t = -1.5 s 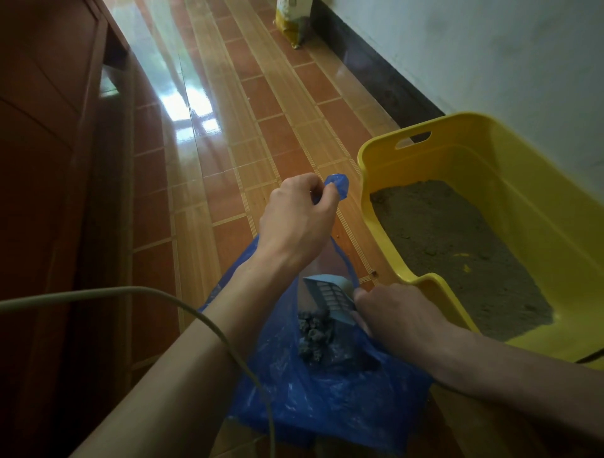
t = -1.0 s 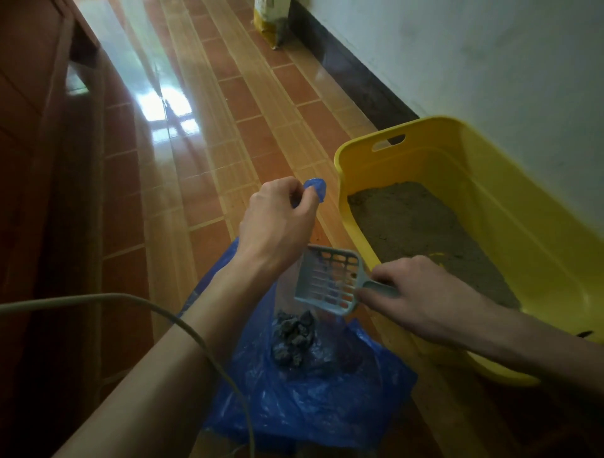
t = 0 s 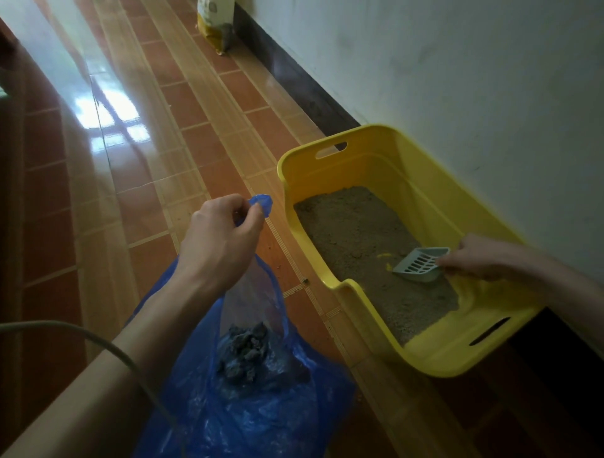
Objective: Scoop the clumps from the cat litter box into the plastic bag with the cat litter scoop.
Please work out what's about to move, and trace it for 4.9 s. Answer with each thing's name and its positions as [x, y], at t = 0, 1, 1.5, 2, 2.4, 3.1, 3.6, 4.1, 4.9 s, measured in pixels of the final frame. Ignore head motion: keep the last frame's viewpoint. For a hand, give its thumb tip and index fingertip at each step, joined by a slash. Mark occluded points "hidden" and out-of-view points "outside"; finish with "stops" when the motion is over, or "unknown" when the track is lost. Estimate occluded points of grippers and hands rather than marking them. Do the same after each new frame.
blue plastic bag: [243, 373] [246, 369] [248, 366] [248, 365] [250, 364] [248, 370] [240, 380] [236, 392] [236, 392]
light blue slotted litter scoop: [423, 263] [371, 258] [359, 252] [361, 221] [367, 221] [373, 211] [297, 273] [253, 327] [246, 334]
left hand: [257, 200]/[255, 227] [261, 203]/[262, 231] [264, 203]/[266, 230] [264, 202]/[266, 229] [268, 203]/[268, 229] [266, 201]/[264, 228] [245, 199]/[246, 227] [238, 201]/[243, 230] [236, 199]/[237, 228]
right hand: [439, 264]/[453, 279] [381, 257]/[388, 272] [366, 256]/[370, 271] [379, 237]/[376, 248] [388, 237]/[383, 248] [399, 225]/[395, 243] [333, 271]/[338, 290] [279, 319]/[297, 325] [268, 316]/[284, 316]

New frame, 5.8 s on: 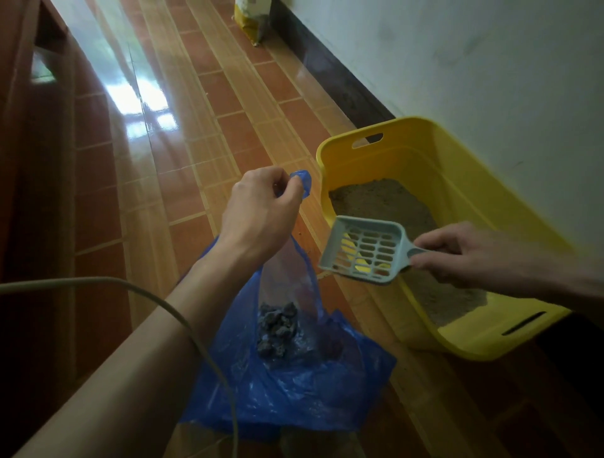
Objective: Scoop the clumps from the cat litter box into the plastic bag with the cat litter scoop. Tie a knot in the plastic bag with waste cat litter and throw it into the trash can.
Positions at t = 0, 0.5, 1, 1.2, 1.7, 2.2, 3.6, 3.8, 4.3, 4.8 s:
blue plastic bag: [288, 349] [284, 348] [282, 349] [281, 348] [276, 349] [243, 366] [218, 223] [218, 237] [223, 273] [248, 239]
light blue slotted litter scoop: [368, 249] [449, 263] [456, 287] [453, 287] [449, 280] stops
left hand: [294, 174]/[291, 203] [301, 176]/[299, 205] [296, 178]/[299, 204] [298, 177]/[299, 205] [283, 179]/[272, 196] [178, 137]/[205, 169] [117, 57]/[176, 106] [167, 99]/[204, 128] [251, 136]/[265, 147] [212, 93]/[238, 175]
right hand: [406, 255]/[397, 267] [465, 276]/[475, 286] [473, 299]/[495, 304] [469, 301]/[502, 309] [381, 352]/[337, 275] [338, 263]/[320, 292] outside/[196, 20] outside/[153, 46] [97, 45]/[61, 58] [238, 101]/[253, 118]

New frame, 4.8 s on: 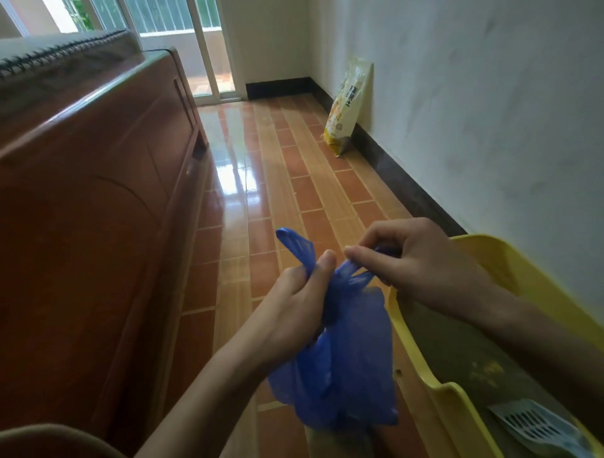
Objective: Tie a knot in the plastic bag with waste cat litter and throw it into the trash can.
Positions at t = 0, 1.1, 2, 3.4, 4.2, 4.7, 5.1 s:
blue plastic bag: [342, 349] [353, 334] [331, 291] [338, 337] [345, 349] [338, 343] [340, 339]
left hand: [331, 248]/[338, 298] [329, 271]/[352, 248] [279, 213]/[294, 227] [259, 307]/[243, 315] [261, 329]/[247, 335] [248, 291]/[247, 303] [314, 265]/[331, 263]
right hand: [346, 254]/[354, 263] [352, 249]/[328, 264] [399, 205]/[403, 220] [434, 263]/[442, 271] [461, 292]/[461, 296] [466, 272]/[446, 266] [391, 268]/[376, 248]

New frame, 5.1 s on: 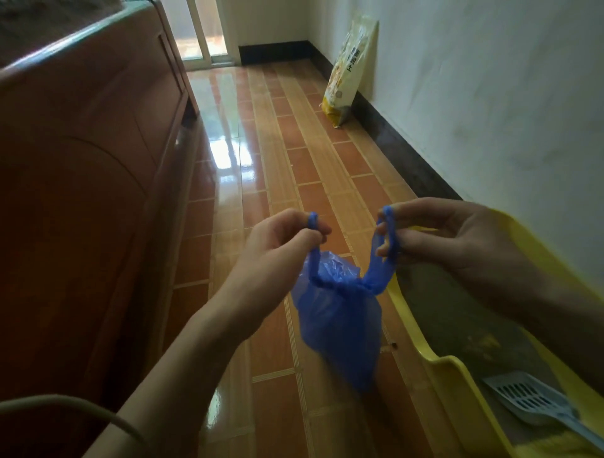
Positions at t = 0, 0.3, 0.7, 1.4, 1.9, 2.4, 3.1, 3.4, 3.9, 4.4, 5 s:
blue plastic bag: [340, 312] [348, 316] [322, 305] hidden hidden hidden hidden hidden outside outside outside
left hand: [313, 233]/[332, 231] [361, 230]/[357, 222] [321, 226]/[334, 224] unknown
right hand: [398, 236]/[383, 215] [357, 235]/[347, 208] [330, 238]/[312, 219] unknown

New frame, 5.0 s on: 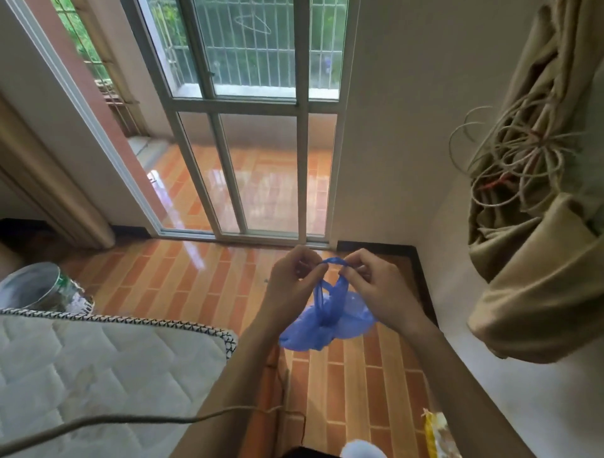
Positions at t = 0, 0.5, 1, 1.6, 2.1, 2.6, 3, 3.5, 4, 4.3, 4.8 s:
blue plastic bag: [327, 316] [304, 230] [274, 195] [203, 189] [136, 180] [77, 177] [31, 181] outside outside outside [29, 286]
left hand: [322, 267]/[321, 268] [293, 191]/[290, 192] [255, 175]/[254, 175] [182, 172]/[182, 174] [111, 168]/[110, 167] [54, 169]/[52, 168] [4, 173]/[1, 171] outside outside outside [14, 284]/[13, 285]
right hand: [343, 269]/[341, 269] [307, 188]/[305, 189] [268, 168]/[269, 168] [193, 163]/[194, 164] [122, 155]/[123, 156] [63, 159]/[64, 158] [14, 164]/[14, 163] outside outside outside [20, 277]/[21, 278]

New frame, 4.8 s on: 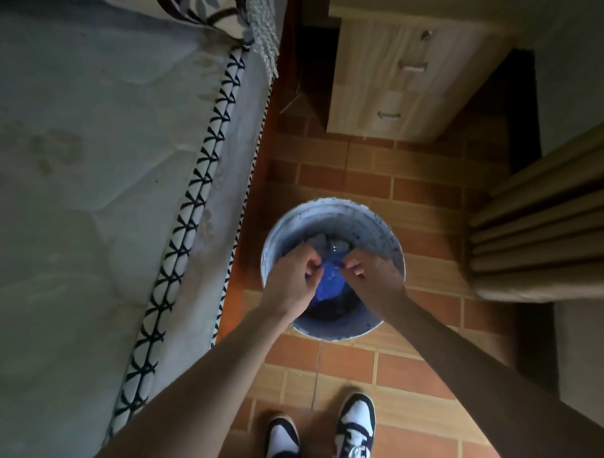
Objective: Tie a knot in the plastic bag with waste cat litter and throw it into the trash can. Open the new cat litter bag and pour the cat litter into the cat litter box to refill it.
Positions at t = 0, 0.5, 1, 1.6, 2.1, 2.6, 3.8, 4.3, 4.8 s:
blue plastic bag: [330, 280] [330, 301] [330, 301] [330, 301] hidden hidden hidden hidden hidden
left hand: [321, 267]/[319, 268] [308, 270]/[310, 263] unknown
right hand: [343, 269]/[343, 269] [344, 282]/[349, 260] unknown

